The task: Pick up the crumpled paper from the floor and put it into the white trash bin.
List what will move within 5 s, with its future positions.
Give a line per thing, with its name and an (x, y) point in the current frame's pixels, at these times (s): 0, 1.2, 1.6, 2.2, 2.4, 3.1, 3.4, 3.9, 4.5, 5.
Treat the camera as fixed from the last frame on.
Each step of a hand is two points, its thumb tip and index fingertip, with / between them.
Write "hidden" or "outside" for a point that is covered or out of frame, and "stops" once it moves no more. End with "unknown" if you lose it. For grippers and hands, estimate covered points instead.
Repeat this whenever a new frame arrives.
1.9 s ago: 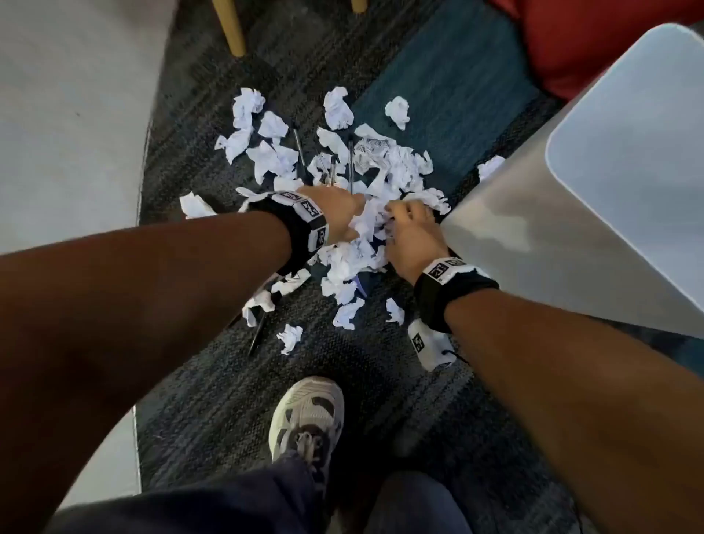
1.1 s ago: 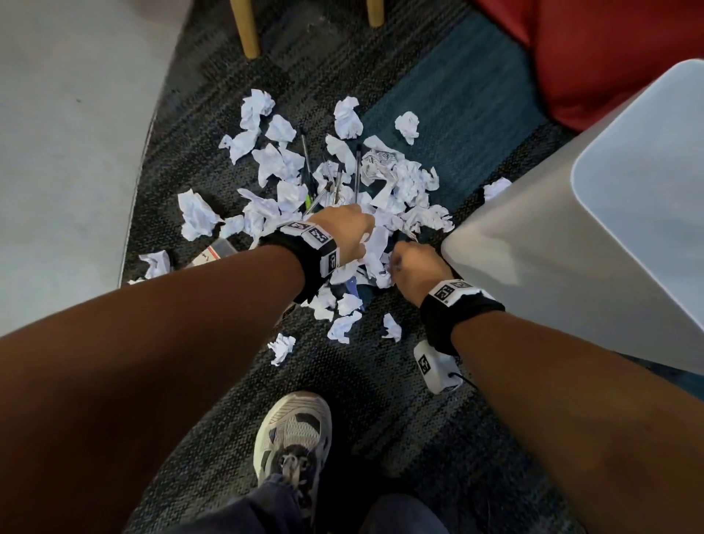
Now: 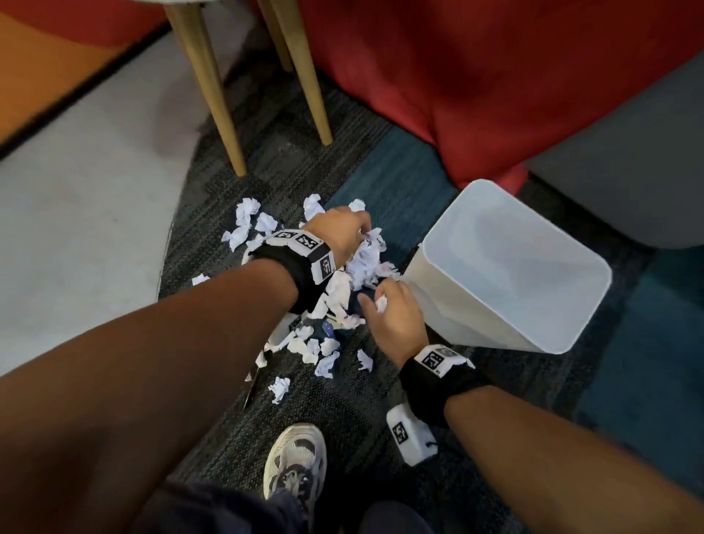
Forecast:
crumpled white paper: (381, 304) (500, 278) hidden hidden hidden hidden hidden hidden hidden hidden
crumpled white paper: (364, 360) (364, 360) (364, 360) (364, 360) (364, 360) (361, 358) (371, 346) (403, 311) hidden hidden
crumpled white paper: (327, 364) (327, 364) (327, 364) (327, 364) (327, 364) (335, 356) (346, 344) (374, 313) (468, 258) hidden
left hand: (361, 233)/(366, 228) (484, 265)/(500, 235) (456, 257)/(469, 255) (307, 333)/(310, 337) (257, 352)/(262, 350) (319, 385)/(339, 366) (327, 375)/(334, 369) (365, 309)/(385, 302) (471, 255)/(484, 241) (482, 216)/(476, 221)
right hand: (362, 295)/(376, 301) (487, 294)/(505, 265) (511, 286)/(508, 263) (381, 364)/(370, 365) (346, 386)/(344, 386) (364, 376)/(359, 351) (373, 367)/(367, 363) (393, 315)/(385, 297) (486, 276)/(496, 258) (500, 250)/(508, 243)

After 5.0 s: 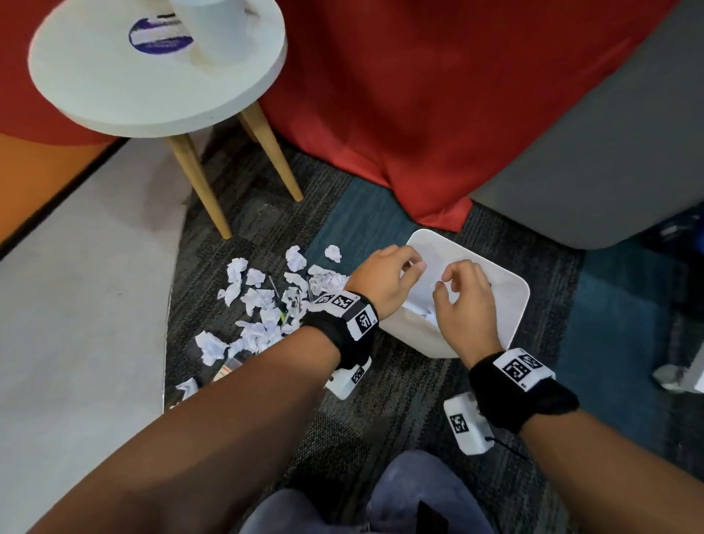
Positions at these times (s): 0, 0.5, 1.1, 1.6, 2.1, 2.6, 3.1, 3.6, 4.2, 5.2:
crumpled white paper: (287, 424) (287, 424) (293, 419) (317, 380) (350, 328) (411, 281) hidden hidden hidden hidden
crumpled white paper: (325, 377) (325, 377) (324, 383) (332, 382) (375, 329) (453, 298) hidden hidden hidden hidden
crumpled white paper: (280, 379) (280, 379) (280, 379) (280, 379) hidden hidden hidden hidden (286, 376) (300, 362)
crumpled white paper: (303, 382) (303, 382) (303, 382) (303, 382) (303, 382) (303, 382) (303, 382) (303, 382) (297, 383) (330, 358)
left hand: (421, 264)/(419, 267) (284, 355)/(288, 360) (285, 430)/(297, 408) (292, 420)/(301, 408) (349, 339)/(352, 319) (408, 294)/(416, 273) (407, 290)/(409, 266) (274, 350)/(274, 350) (279, 387)/(285, 364) (296, 374)/(301, 357)
right hand: (440, 286)/(444, 281) (327, 353)/(331, 350) (329, 387)/(320, 364) (332, 386)/(334, 378) (362, 327)/(376, 334) (442, 299)/(454, 294) (428, 297)/(435, 282) (303, 362)/(312, 358) (302, 389)/(292, 363) (332, 361)/(320, 354)

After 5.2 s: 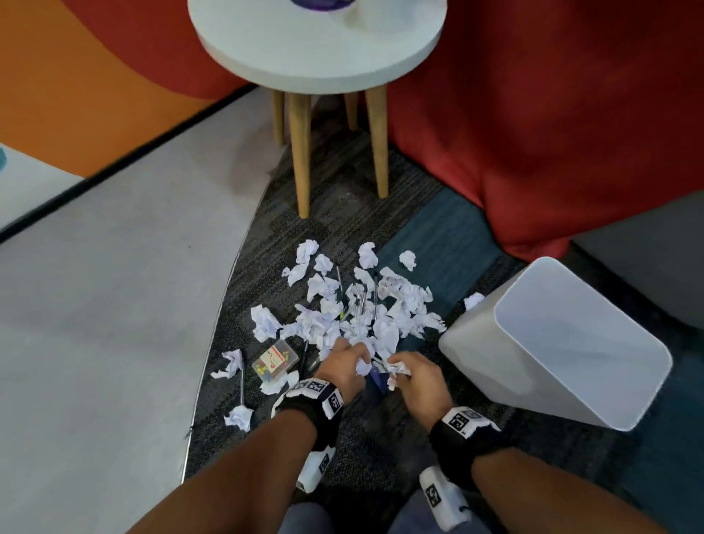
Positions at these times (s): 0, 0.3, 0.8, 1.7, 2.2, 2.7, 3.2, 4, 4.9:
crumpled white paper: (363, 367) (448, 315) (549, 301) hidden hidden hidden hidden hidden hidden
crumpled white paper: (396, 371) (479, 338) (544, 338) hidden hidden hidden hidden hidden hidden
crumpled white paper: (292, 381) hidden hidden hidden (283, 392) (289, 401) (287, 402) (418, 338) hidden
left hand: (358, 378)/(367, 361) (440, 328)/(449, 310) (544, 316)/(551, 292) (405, 319)/(403, 317) (248, 396)/(245, 391) (241, 427)/(249, 408) (243, 417)/(248, 406) (372, 338)/(377, 316) (547, 328)/(551, 305)
right hand: (399, 375)/(387, 364) (478, 344)/(466, 324) (535, 351)/(553, 328) (418, 327)/(409, 319) (306, 412)/(290, 397) (300, 406)/(293, 398) (297, 408)/(293, 384) (414, 341)/(404, 325) (567, 350)/(578, 324)

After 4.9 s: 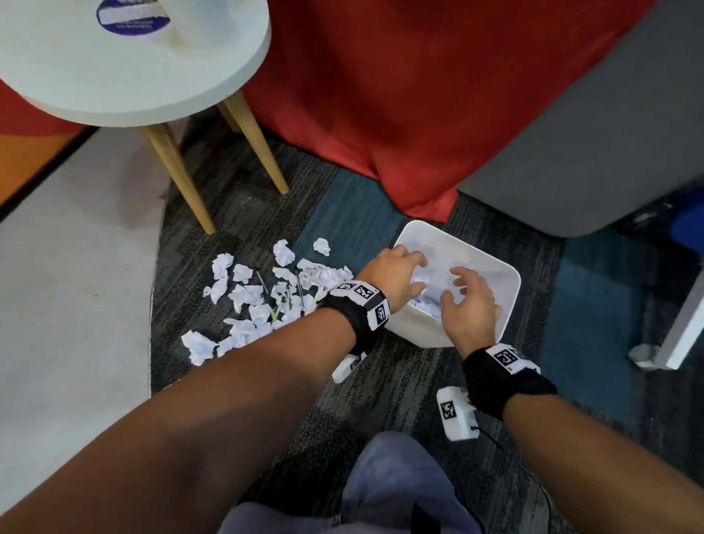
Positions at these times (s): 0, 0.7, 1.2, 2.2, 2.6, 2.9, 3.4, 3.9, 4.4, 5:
crumpled white paper: hidden hidden (331, 346) (340, 362) (335, 344) (361, 298) hidden hidden hidden hidden
crumpled white paper: (318, 322) (318, 322) (318, 322) (303, 351) (295, 339) (327, 299) (391, 279) hidden hidden hidden
crumpled white paper: hidden hidden hidden (314, 321) (314, 321) (314, 321) (314, 321) (314, 321) (314, 321) (307, 337)
left hand: (421, 282)/(423, 262) (254, 342)/(257, 337) (298, 346)/(295, 341) (295, 350)/(303, 330) (285, 335)/(299, 326) (327, 291)/(331, 277) (394, 284)/(397, 266) (373, 293)/(377, 274) (246, 364)/(246, 363) (257, 369)/(254, 364)
right hand: (446, 294)/(450, 271) (319, 334)/(309, 333) (338, 349)/(334, 348) (340, 363)/(336, 357) (333, 344)/(330, 343) (361, 300)/(357, 292) (428, 291)/(439, 276) (410, 285)/(406, 278) (307, 354)/(305, 354) (295, 352)/(298, 338)

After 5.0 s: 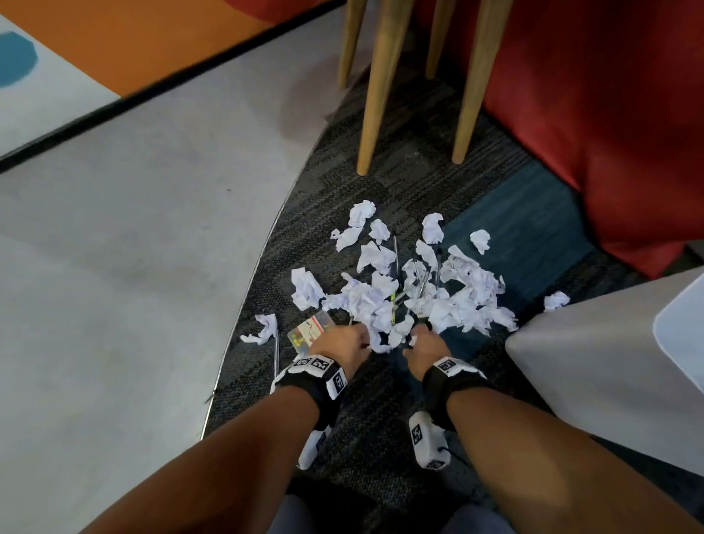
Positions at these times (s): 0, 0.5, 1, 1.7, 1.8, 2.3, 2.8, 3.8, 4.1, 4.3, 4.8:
crumpled white paper: (404, 331) (429, 369) (456, 367) (654, 355) (625, 359) hidden hidden hidden hidden hidden hidden
crumpled white paper: (372, 335) (381, 328) (411, 356) outside outside hidden hidden hidden hidden hidden hidden
crumpled white paper: (262, 329) (262, 329) (262, 329) hidden hidden hidden hidden hidden hidden (271, 336) (433, 303)
crumpled white paper: hidden (406, 341) (406, 341) (406, 341) (406, 341) (406, 341) (406, 341) (415, 370) (416, 379) (409, 398) (498, 351)
left hand: (368, 348)/(364, 340) (373, 360)/(384, 336) (410, 352)/(413, 345) outside outside (686, 304)/(673, 283) (362, 313)/(358, 310) (271, 338)/(287, 307) (267, 339)/(273, 319) (267, 340)/(271, 328) (432, 308)/(440, 291)
right hand: (407, 348)/(413, 333) (427, 371)/(432, 371) (471, 374)/(476, 363) outside outside outside (433, 373)/(430, 367) (408, 379)/(406, 366) (411, 390)/(407, 362) (404, 407)/(396, 393) (498, 355)/(495, 343)

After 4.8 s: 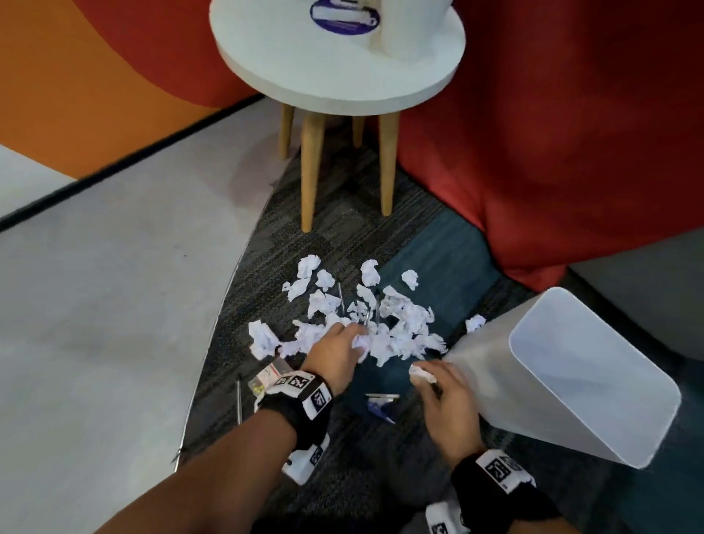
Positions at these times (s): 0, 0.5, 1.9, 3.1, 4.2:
crumpled white paper: (361, 342) (544, 337) hidden hidden hidden
crumpled white paper: (422, 373) (583, 346) hidden hidden hidden
crumpled white paper: (263, 339) (263, 339) (263, 339) (258, 338) (416, 304)
crumpled white paper: (382, 345) (382, 345) (382, 345) (363, 343) (451, 304)
left hand: (360, 346)/(367, 331) (528, 332)/(528, 321) (287, 376)/(282, 378) (263, 363)/(271, 347) (417, 299)/(413, 294)
right hand: (415, 377)/(412, 368) (572, 342)/(577, 330) (360, 406)/(352, 401) (337, 383)/(319, 368) (453, 320)/(463, 338)

